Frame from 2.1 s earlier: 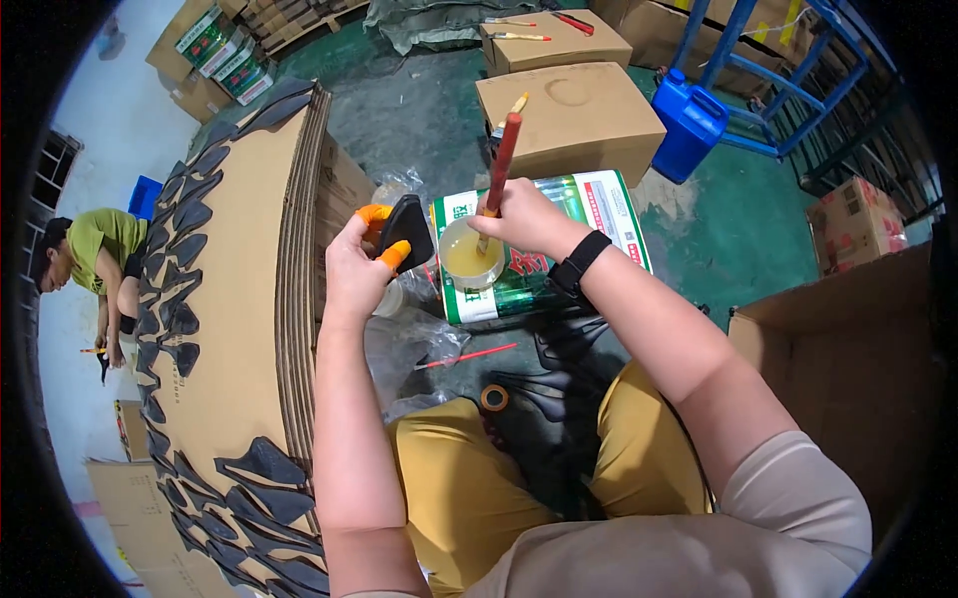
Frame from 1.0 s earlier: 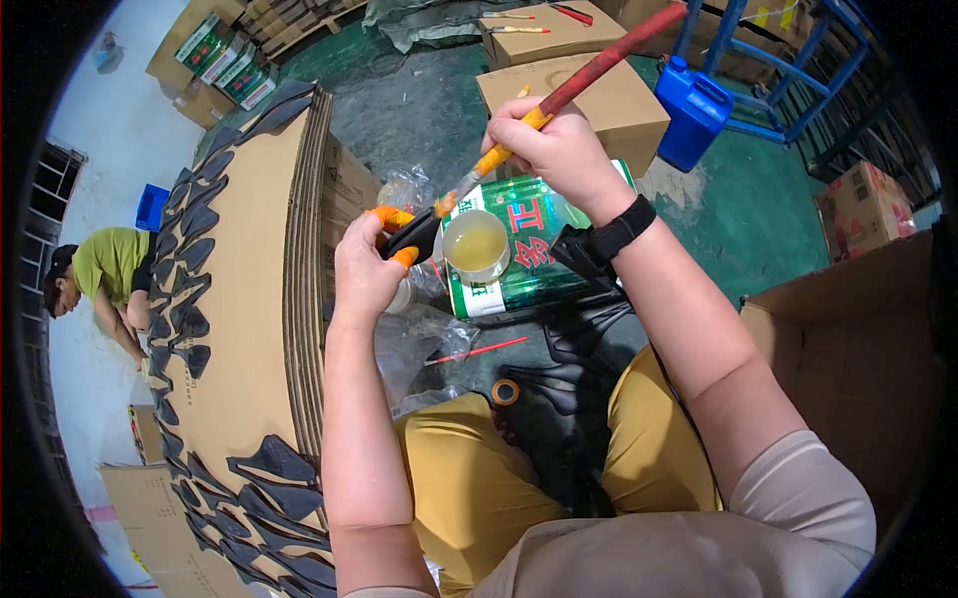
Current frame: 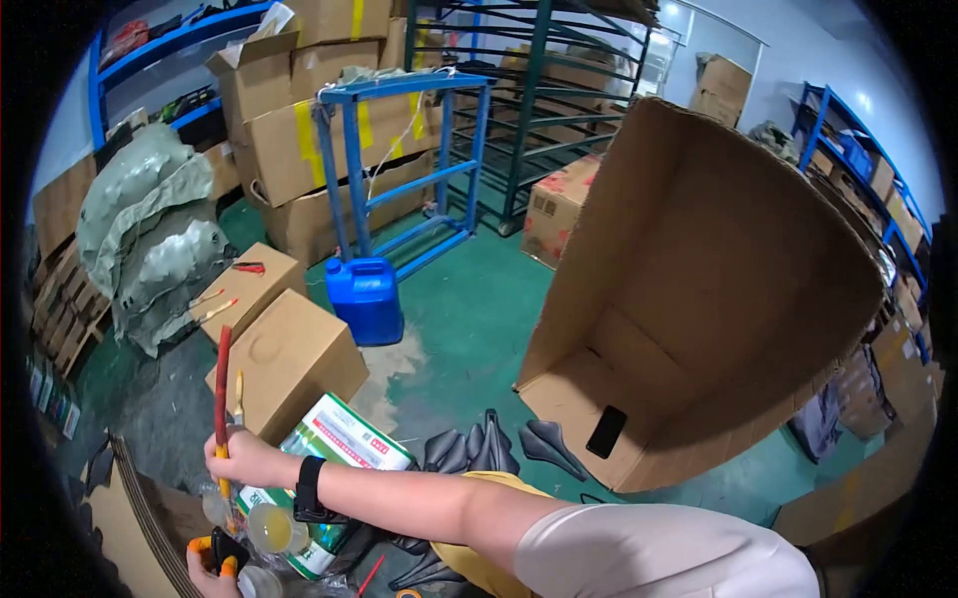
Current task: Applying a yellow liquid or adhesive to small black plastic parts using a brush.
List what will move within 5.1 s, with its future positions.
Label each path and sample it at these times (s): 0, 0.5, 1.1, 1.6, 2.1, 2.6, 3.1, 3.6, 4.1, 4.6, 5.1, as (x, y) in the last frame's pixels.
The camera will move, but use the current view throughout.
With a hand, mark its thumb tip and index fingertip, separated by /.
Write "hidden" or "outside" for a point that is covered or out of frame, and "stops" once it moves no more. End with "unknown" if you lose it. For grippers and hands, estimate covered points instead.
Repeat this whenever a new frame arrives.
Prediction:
red and yellow long-handled brush: (222, 437) (239, 429) (244, 409) (217, 443) (216, 449) (216, 459) (214, 451) (232, 451) stops
black curved plastic part: (226, 550) (215, 560) (232, 553) (233, 558) (232, 559) (233, 564) (236, 568) (226, 573) (230, 570) (231, 565) (233, 560)
left hand: (231, 561)/(208, 540) (216, 564)/(189, 547) (230, 562)/(199, 536) (233, 566)/(200, 540) (230, 565)/(198, 539) (225, 567)/(194, 541) (222, 570)/(195, 544) (201, 579)/(184, 554) (197, 573)/(189, 552) unknown
right hand: (207, 464)/(217, 472) (209, 439)/(226, 457) (215, 421)/(224, 441) (187, 453)/(200, 476) (189, 469)/(202, 484) (191, 484)/(203, 498) (189, 476)/(204, 488) (218, 478)/(232, 486) (231, 469)/(238, 474) (207, 463)/(217, 473) (206, 462)/(217, 476)

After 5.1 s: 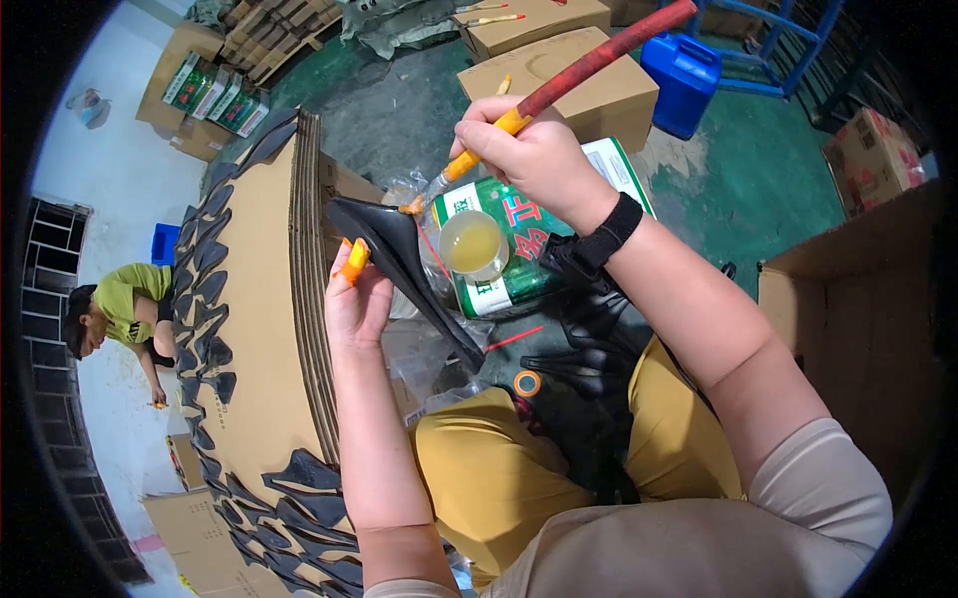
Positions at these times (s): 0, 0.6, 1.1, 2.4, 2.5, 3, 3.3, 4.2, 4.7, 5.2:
red and yellow long-handled brush: (515, 120) (505, 156) (521, 149) (526, 146) (529, 145) (536, 148) (535, 144) (489, 190) (565, 114) (572, 123)
black curved plastic part: (398, 262) (392, 253) (385, 251) (312, 257) (312, 256) (315, 250) (315, 252) (301, 232) (337, 223) (371, 212)
left hand: (352, 249)/(361, 221) (340, 238)/(356, 212) (331, 240)/(340, 210) (271, 277)/(268, 260) (272, 278)/(270, 260) (279, 275)/(281, 258) (279, 274)/(281, 256) (273, 281)/(256, 264) (332, 258)/(298, 229) (365, 233)/(335, 210)
right hand: (460, 128)/(463, 152) (452, 184)/(461, 193) (459, 166)/(460, 181) (494, 145)/(485, 168) (498, 141)/(488, 163) (507, 167)/(492, 172) (505, 156)/(491, 163) (469, 223)/(477, 218) (524, 123)/(516, 143) (509, 129)/(498, 148)

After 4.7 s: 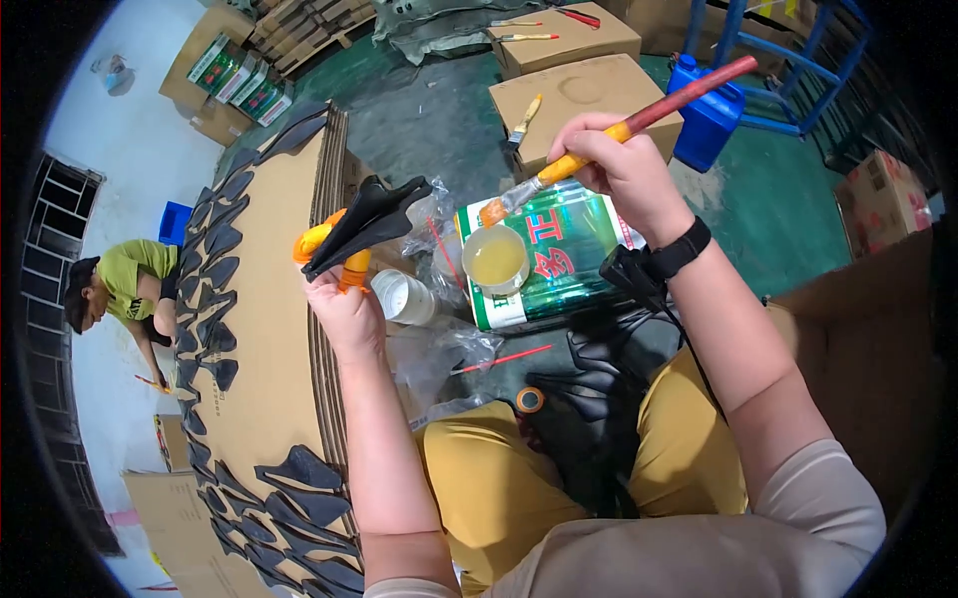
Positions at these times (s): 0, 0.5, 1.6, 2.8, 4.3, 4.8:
red and yellow long-handled brush: (606, 141) (617, 151) (594, 144) (593, 144) (592, 149) (549, 215)
black curved plastic part: (367, 221) (406, 214) (390, 212) (363, 213) (328, 232) (368, 221)
left hand: (358, 256)/(327, 222) (399, 234)/(369, 207) (373, 253)/(349, 222) (333, 282)/(334, 256) (288, 280)/(295, 262) (372, 233)/(331, 221)
right hand: (566, 145)/(557, 163) (560, 149)/(545, 166) (557, 134)/(545, 155) (561, 133)/(548, 147) (556, 142)/(544, 158) (491, 206)/(485, 224)

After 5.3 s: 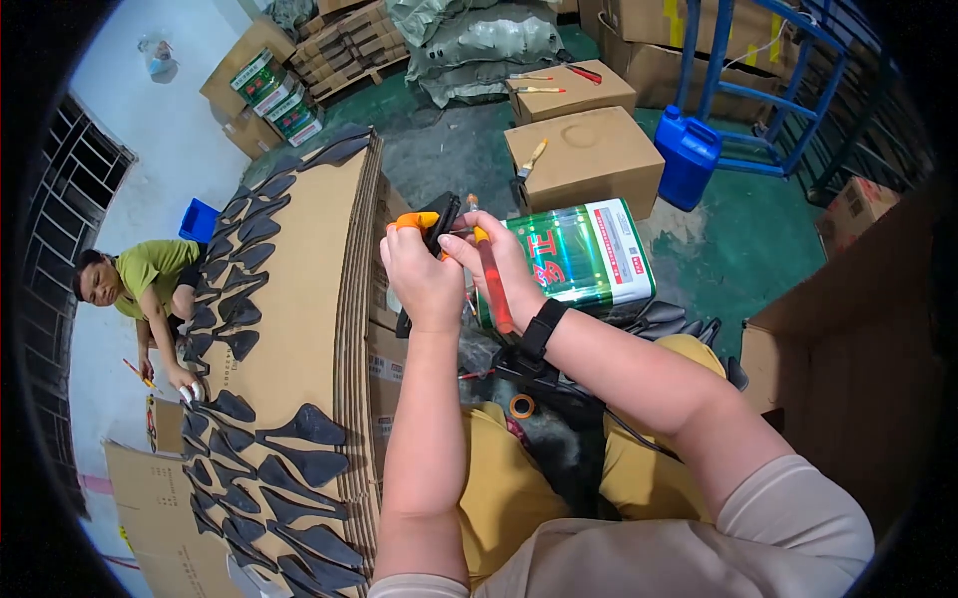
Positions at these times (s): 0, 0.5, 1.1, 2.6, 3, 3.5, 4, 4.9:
red and yellow long-handled brush: (486, 257) (489, 264) (501, 248) (518, 216) (536, 196) (568, 148) stops
black curved plastic part: (439, 232) (441, 233) (448, 235) (426, 225) (438, 225) (458, 223) (473, 219) (452, 227)
left hand: (440, 240)/(425, 224) (439, 251)/(427, 230) (455, 282)/(426, 236) (409, 250)/(394, 231) (422, 247)/(410, 228) (450, 239)/(440, 219) (454, 240)/(440, 218) (423, 245)/(401, 222)
right hand: (442, 240)/(447, 232) (441, 241)/(447, 235) (456, 234)/(463, 228) (501, 241)/(507, 241) (517, 215)/(517, 221) (546, 138)/(536, 157) (544, 143)/(534, 160) (539, 144)/(531, 159)

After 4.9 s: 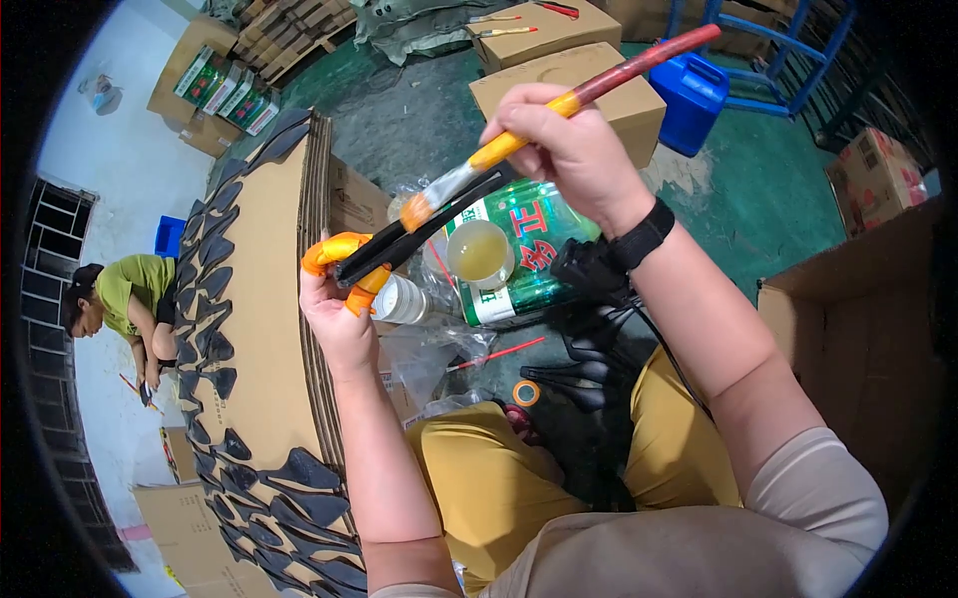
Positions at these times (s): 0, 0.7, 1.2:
red and yellow long-handled brush: (551, 114) (558, 120) (594, 98)
black curved plastic part: (407, 236) (402, 242) (382, 242)
left hand: (373, 269)/(342, 241) (363, 280)/(328, 255) (330, 293)/(289, 263)
right hand: (509, 111)/(499, 134) (505, 129)/(504, 152) (549, 95)/(543, 120)

